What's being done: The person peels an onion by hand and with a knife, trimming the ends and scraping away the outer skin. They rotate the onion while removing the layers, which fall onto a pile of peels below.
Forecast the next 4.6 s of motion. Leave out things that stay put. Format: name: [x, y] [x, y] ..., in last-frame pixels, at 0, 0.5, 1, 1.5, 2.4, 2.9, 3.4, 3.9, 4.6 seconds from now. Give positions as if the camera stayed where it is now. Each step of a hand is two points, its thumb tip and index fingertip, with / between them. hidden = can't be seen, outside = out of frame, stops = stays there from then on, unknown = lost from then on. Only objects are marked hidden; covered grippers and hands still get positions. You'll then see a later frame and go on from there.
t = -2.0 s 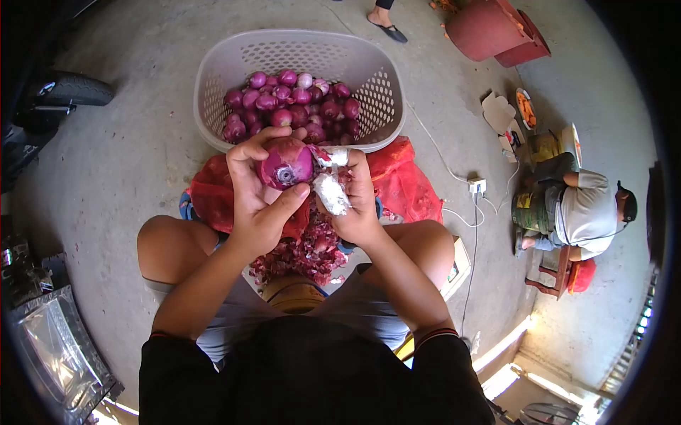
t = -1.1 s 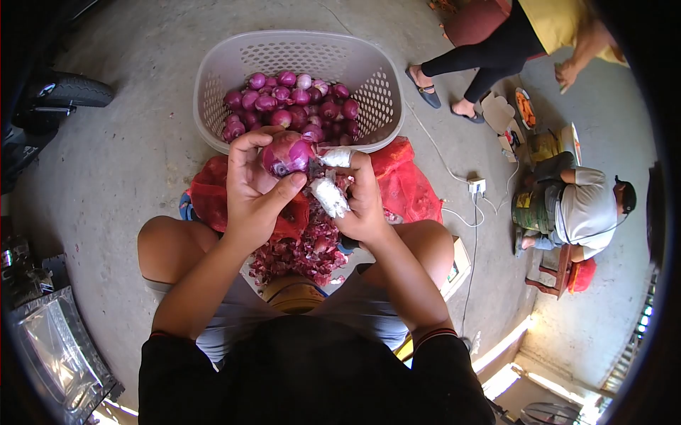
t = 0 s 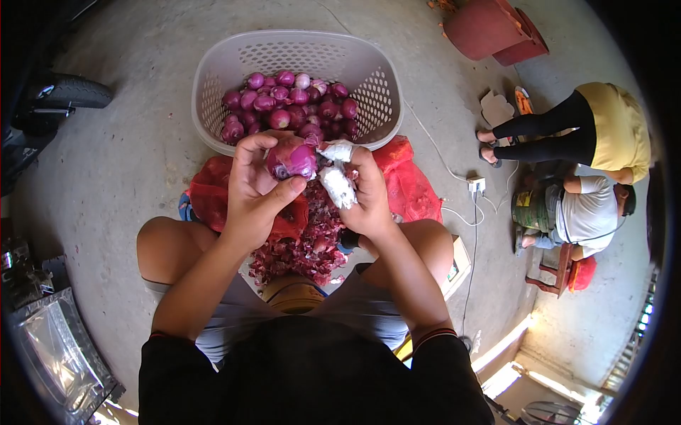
left hand: [302, 181]/[275, 138] [304, 185]/[277, 139] [305, 186]/[277, 141] [293, 182]/[268, 137] [294, 179]/[269, 135] [295, 179]/[271, 135] [294, 182]/[271, 137] [294, 178]/[273, 133] [270, 170]/[275, 129]

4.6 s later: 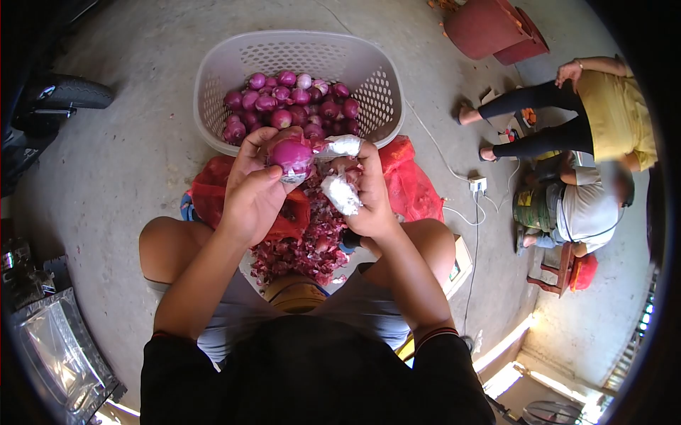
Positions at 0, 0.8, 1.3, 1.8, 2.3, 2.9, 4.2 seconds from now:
small knife: [325, 156] [331, 153] [328, 166] [326, 170] [323, 162] [337, 145] [322, 167]
left hand: [272, 169]/[276, 127] [287, 179]/[283, 123] [301, 181]/[296, 128] [298, 181]/[297, 129] [300, 181]/[294, 125] [277, 176]/[285, 119] [262, 158]/[281, 121]
right hand: [320, 188]/[335, 145] [333, 167]/[342, 138] [324, 193]/[330, 151] [324, 194]/[321, 155] [320, 178]/[322, 148] [344, 153]/[347, 129] [308, 191]/[322, 145]

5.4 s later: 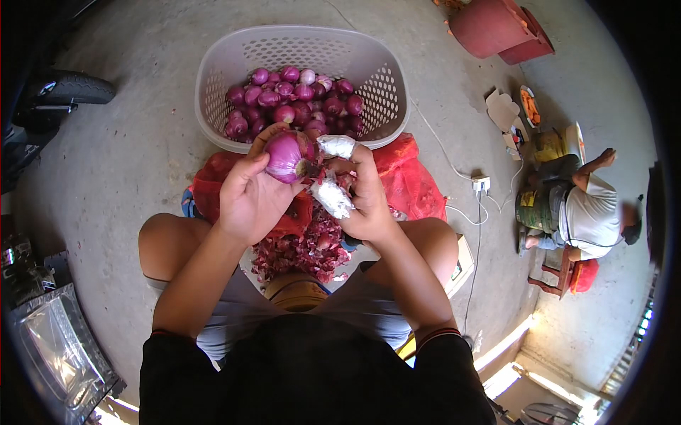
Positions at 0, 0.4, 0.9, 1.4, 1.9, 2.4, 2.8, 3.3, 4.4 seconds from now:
small knife: [323, 165] [317, 163] [325, 154] [329, 139] [334, 151] [329, 153] [327, 156] [329, 153] [322, 155]
left hand: [259, 153]/[286, 119] [263, 156]/[287, 119] [258, 150]/[293, 124] [258, 168]/[285, 123] [311, 185]/[283, 133] [307, 175]/[281, 129] [307, 185]/[286, 137] [310, 189]/[280, 165] [306, 170]/[291, 123]
right hand: [314, 192]/[327, 144] [312, 187]/[320, 148] [323, 172]/[330, 140] [334, 162]/[340, 134] [326, 192]/[342, 130] [324, 193]/[335, 143] [326, 179]/[328, 141] [328, 168]/[331, 134] [324, 175]/[328, 140]

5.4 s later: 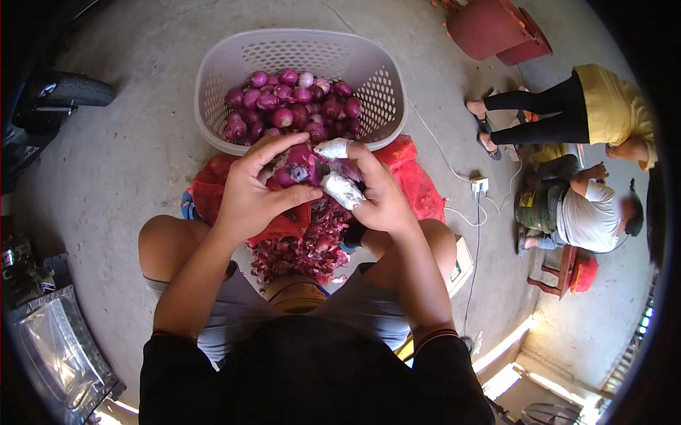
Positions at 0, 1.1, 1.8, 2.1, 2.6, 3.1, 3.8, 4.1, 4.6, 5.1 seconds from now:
glossy purple onion: [297, 168] [296, 166] [297, 165] [295, 164] [294, 163] [289, 158] [272, 149] [266, 145] [280, 149] [295, 156]
small knife: [323, 168] [321, 172] [329, 157] [324, 166] [324, 165] [323, 156] [335, 151] [354, 154] [338, 165] [319, 168]
left hand: [317, 194]/[309, 136] [316, 194]/[304, 133] [319, 193]/[303, 134] [313, 189]/[301, 132] [309, 181]/[299, 129] [304, 174]/[290, 125] [256, 150]/[265, 115] [247, 143]/[262, 114] [282, 156]/[269, 120] [304, 175]/[286, 133]
right hand: [334, 193]/[334, 150] [326, 194]/[326, 153] [329, 180]/[332, 147] [328, 189]/[330, 149] [326, 188]/[330, 154] [321, 178]/[327, 148] [342, 174]/[347, 144] [355, 180]/[360, 144] [345, 190]/[344, 149] [324, 188]/[326, 151]

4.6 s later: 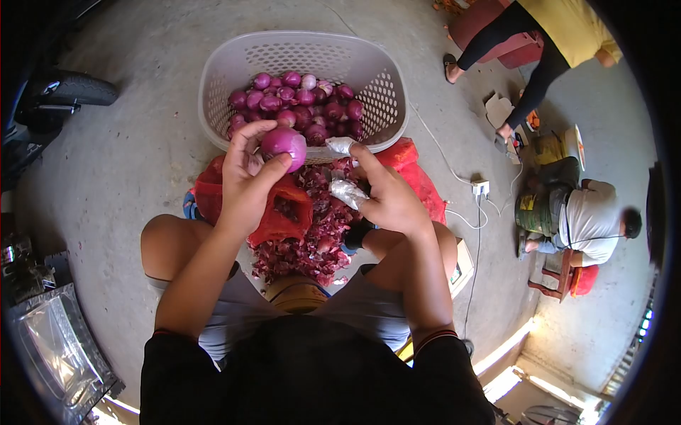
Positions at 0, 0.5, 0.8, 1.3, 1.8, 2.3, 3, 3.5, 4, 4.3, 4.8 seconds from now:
glossy purple onion: [283, 150] [298, 157] [298, 160] [297, 160] [299, 164] [288, 154] [298, 169] [298, 169] [297, 169] [298, 171] [300, 177]
small knife: [340, 167] [321, 169] [324, 164] [341, 152] [329, 161] [342, 153] [327, 170] [324, 188] [322, 189] [322, 186] [337, 188]
left hand: [285, 157]/[273, 122] [307, 176]/[289, 134] [311, 180]/[292, 138] [306, 178]/[287, 135] [305, 181]/[288, 139] [275, 153]/[280, 127] [272, 147]/[305, 148] [264, 140]/[308, 150] [263, 138]/[309, 152] [270, 140]/[311, 159] [279, 143]/[310, 166]
right hand: [346, 191]/[346, 151] [326, 189]/[328, 152] [326, 185]/[330, 151] [335, 181]/[341, 140] [324, 184]/[330, 150] [340, 179]/[348, 139] [325, 191]/[332, 157] [324, 204]/[334, 154] [323, 206]/[332, 156] [323, 204]/[325, 164] [331, 208]/[328, 145]

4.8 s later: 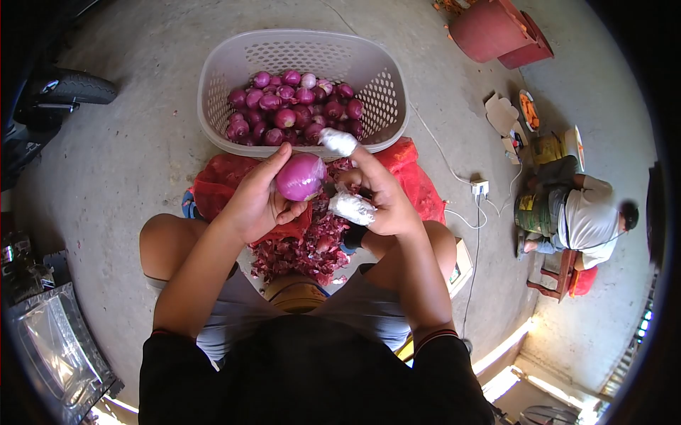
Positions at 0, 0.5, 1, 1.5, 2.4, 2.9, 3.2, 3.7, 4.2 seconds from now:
glossy purple onion: [300, 176] [297, 175] [292, 165] [284, 144] hidden hidden hidden hidden hidden
small knife: [337, 188] [323, 187] [331, 209] [339, 185] [344, 173] [332, 168] [333, 166] [341, 169] [335, 170]
dark red onion with dry skin: hidden hidden hidden hidden hidden hidden hidden [313, 183] [307, 164]
left hand: [279, 142]/[310, 166] [280, 142]/[313, 164] [268, 133]/[306, 146] [267, 132]/[285, 131] [288, 214]/[284, 209] [265, 216]/[261, 197] [275, 211]/[269, 190] [303, 192]/[320, 163] [286, 156]/[311, 140]
right hand: [331, 208]/[329, 145] [328, 208]/[324, 177] [339, 226]/[317, 201] [339, 201]/[342, 170] [344, 187]/[350, 163] [344, 186]/[346, 171] [349, 186]/[345, 166] [349, 190]/[342, 158] [344, 187]/[345, 145]

